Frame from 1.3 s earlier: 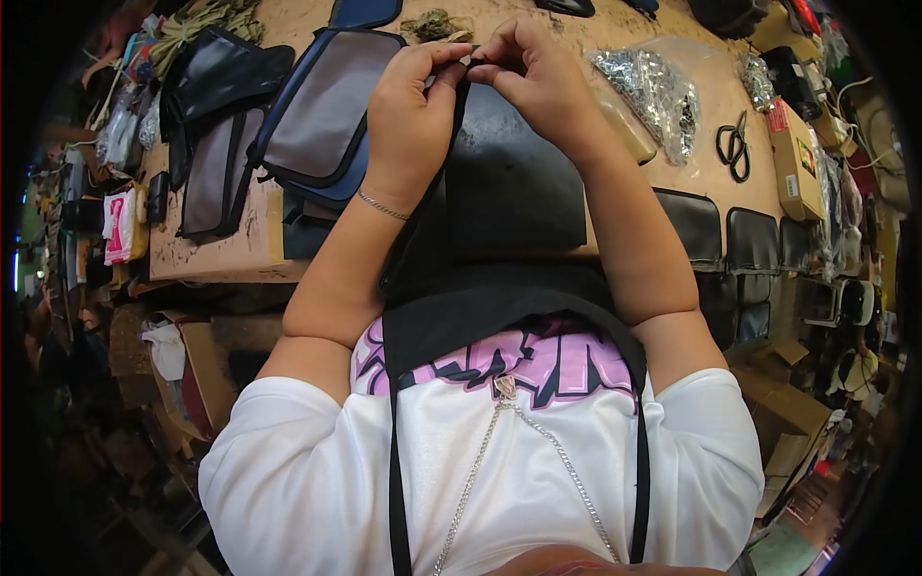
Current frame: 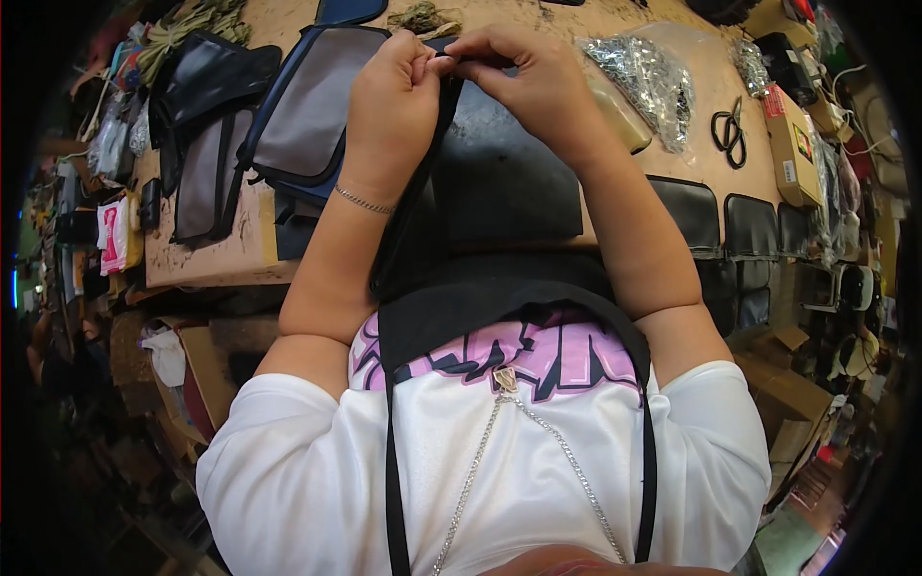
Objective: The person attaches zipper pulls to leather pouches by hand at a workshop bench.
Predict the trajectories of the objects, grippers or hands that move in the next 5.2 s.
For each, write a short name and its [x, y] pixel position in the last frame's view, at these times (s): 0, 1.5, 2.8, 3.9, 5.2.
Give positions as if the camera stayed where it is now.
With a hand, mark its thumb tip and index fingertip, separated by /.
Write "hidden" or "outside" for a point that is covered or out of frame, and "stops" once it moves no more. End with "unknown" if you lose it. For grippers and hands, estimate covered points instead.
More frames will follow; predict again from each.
left hand: [443, 58]/[418, 73] [441, 66]/[416, 80] [447, 66]/[457, 46] [443, 69]/[405, 79] [441, 66]/[449, 59]
right hand: [466, 65]/[456, 47] [462, 76]/[458, 56] [461, 68]/[470, 43] [465, 76]/[459, 61] [449, 80]/[443, 64]

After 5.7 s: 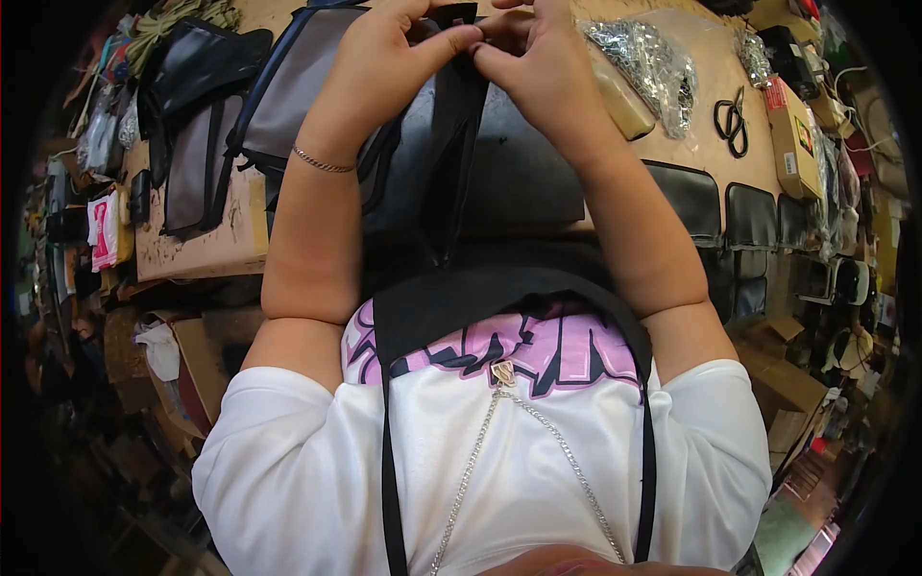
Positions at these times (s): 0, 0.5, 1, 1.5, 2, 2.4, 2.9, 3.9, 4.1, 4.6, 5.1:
grey and black zippered pouch: [444, 151] [488, 151] [518, 163] [494, 274] [484, 276] [494, 262] [483, 255] [486, 213] [345, 85] [311, 72] [311, 72]
bunch of black and grey pouches: [197, 120] [197, 120] [197, 120] [197, 120] [197, 120] [197, 120] [197, 120] [197, 120] [197, 120] [201, 126] [149, 123]
metal zipper pull: hidden hidden [483, 48] [492, 273] [486, 288] [493, 283] [487, 266] [539, 187] hidden hidden hidden
left hand: [468, 35]/[461, 22] [457, 16]/[447, 43] [474, 18]/[460, 40] [471, 279]/[459, 281] [450, 306]/[425, 301] [465, 295]/[432, 296] [458, 283]/[440, 274] [414, 214]/[434, 190] [277, 89]/[262, 61] [201, 171]/[191, 175] [81, 161]/[82, 133]
right hand: [474, 49]/[493, 11] [480, 68]/[473, 22] [511, 79]/[508, 72] [523, 268]/[542, 277] [515, 297]/[518, 278] [511, 285]/[534, 275] [498, 277]/[499, 270] [566, 180]/[563, 167] [556, 169]/[562, 105] [533, 220]/[515, 176] [530, 183]/[520, 148]

